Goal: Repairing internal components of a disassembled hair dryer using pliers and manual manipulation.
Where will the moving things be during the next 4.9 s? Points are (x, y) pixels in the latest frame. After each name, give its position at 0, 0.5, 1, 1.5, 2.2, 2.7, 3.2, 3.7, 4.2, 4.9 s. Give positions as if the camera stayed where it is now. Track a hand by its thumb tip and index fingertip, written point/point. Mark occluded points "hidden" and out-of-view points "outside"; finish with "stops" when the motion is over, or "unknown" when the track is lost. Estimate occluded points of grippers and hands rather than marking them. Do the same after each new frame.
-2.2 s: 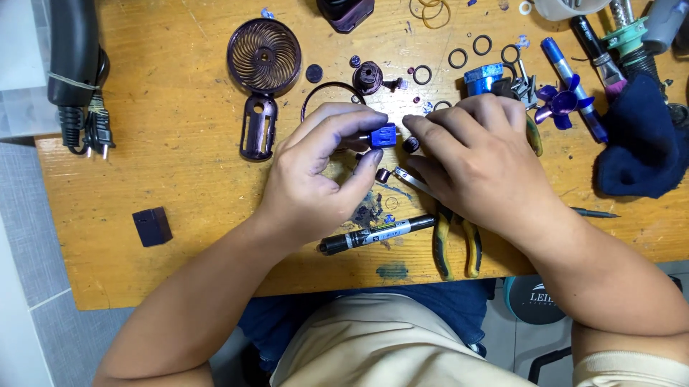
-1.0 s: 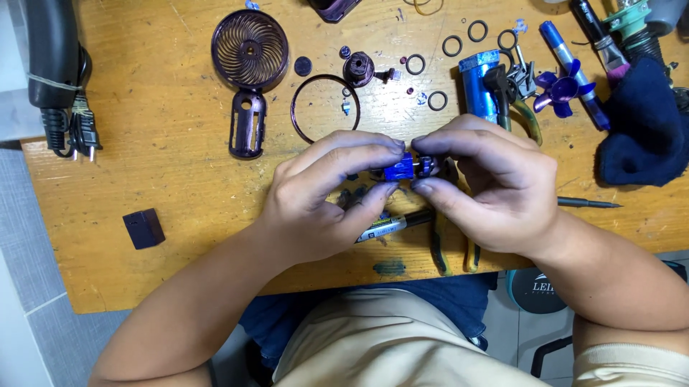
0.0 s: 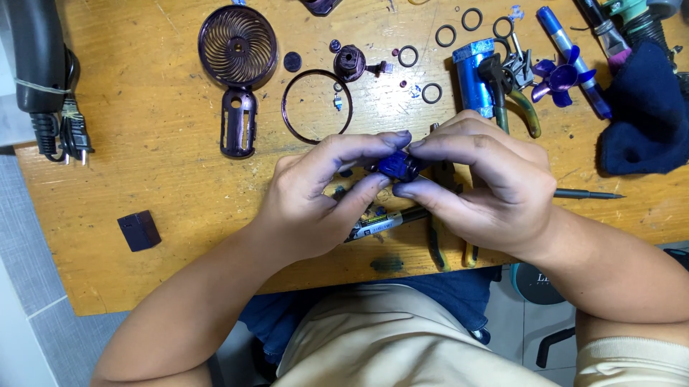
small blue motor housing: (394, 166) (392, 169) (416, 169) (404, 180) (396, 169) (391, 164) (374, 149) (375, 156) stops
small dark motor end cap: (412, 169) (407, 174) (430, 157) (426, 174) (414, 161) (410, 157) (434, 116) (399, 143) stops
small motor rotor with metal shaft: hidden hidden hidden hidden hidden hidden hidden (383, 157) (393, 156) (407, 155)
left hand: (382, 179)/(389, 144) (383, 181)/(389, 153) (380, 193)/(393, 162) (380, 185)/(389, 166) (394, 187)/(389, 159) (389, 179)/(385, 152) (376, 170)/(370, 136) (370, 173)/(372, 137) (379, 178)/(387, 145) (377, 175)/(376, 148)
right hand: (397, 192)/(419, 146) (390, 192)/(412, 153) (434, 178)/(417, 144) (419, 198)/(419, 155) (415, 187)/(443, 149) (408, 175)/(422, 155) (438, 127)/(461, 93) (395, 157)/(402, 125) (403, 170)/(404, 152) (430, 152)/(431, 148)

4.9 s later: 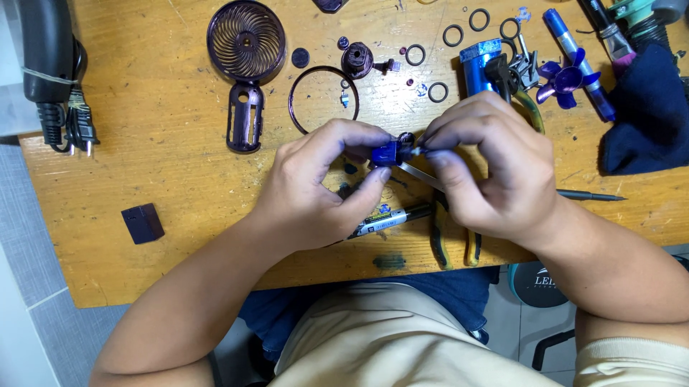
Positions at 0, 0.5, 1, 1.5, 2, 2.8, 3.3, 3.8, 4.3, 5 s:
small blue motor housing: (384, 154) (362, 175) (359, 172) (359, 172) hidden hidden hidden hidden hidden hidden
small motor rotor with metal shaft: (413, 152) (428, 142) (415, 153) (404, 156) (400, 160) (402, 161) (403, 165) (403, 172) (409, 194) (407, 204)
left hand: (382, 171)/(383, 143) (359, 190)/(356, 172) (386, 167)/(382, 139) (382, 160)/(380, 152) (382, 163)/(382, 157) (387, 163)/(386, 158) (396, 174)/(393, 162) (392, 176)/(391, 165) (398, 200)/(400, 184) (394, 207)/(400, 198)
right hand: (436, 148)/(437, 145) (456, 139)/(456, 131) (445, 148)/(441, 138) (422, 158)/(424, 144) (414, 159)/(418, 152) (412, 173)/(422, 165) (403, 185)/(415, 174) (398, 203)/(416, 169) (400, 222)/(416, 183) (403, 222)/(409, 192)

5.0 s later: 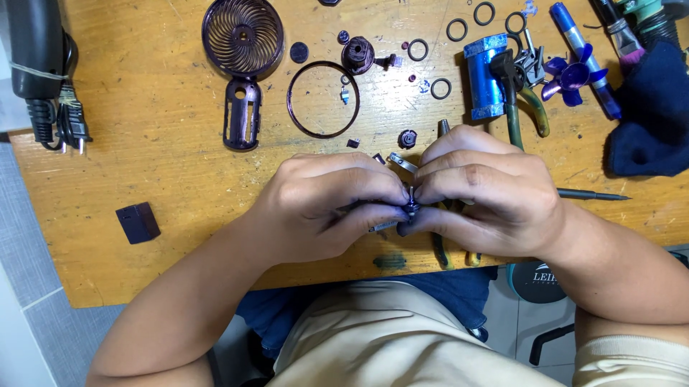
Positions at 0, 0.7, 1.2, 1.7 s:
small motor rotor with metal shaft: (411, 206) (413, 206) (410, 185) (388, 146)
left hand: (399, 210)/(404, 201) (396, 206)/(405, 196) (406, 202)/(411, 175) (386, 165)/(393, 132)
right hand: (407, 224)/(413, 194) (409, 223)/(416, 192) (400, 205)/(424, 175) (473, 219)/(497, 176)

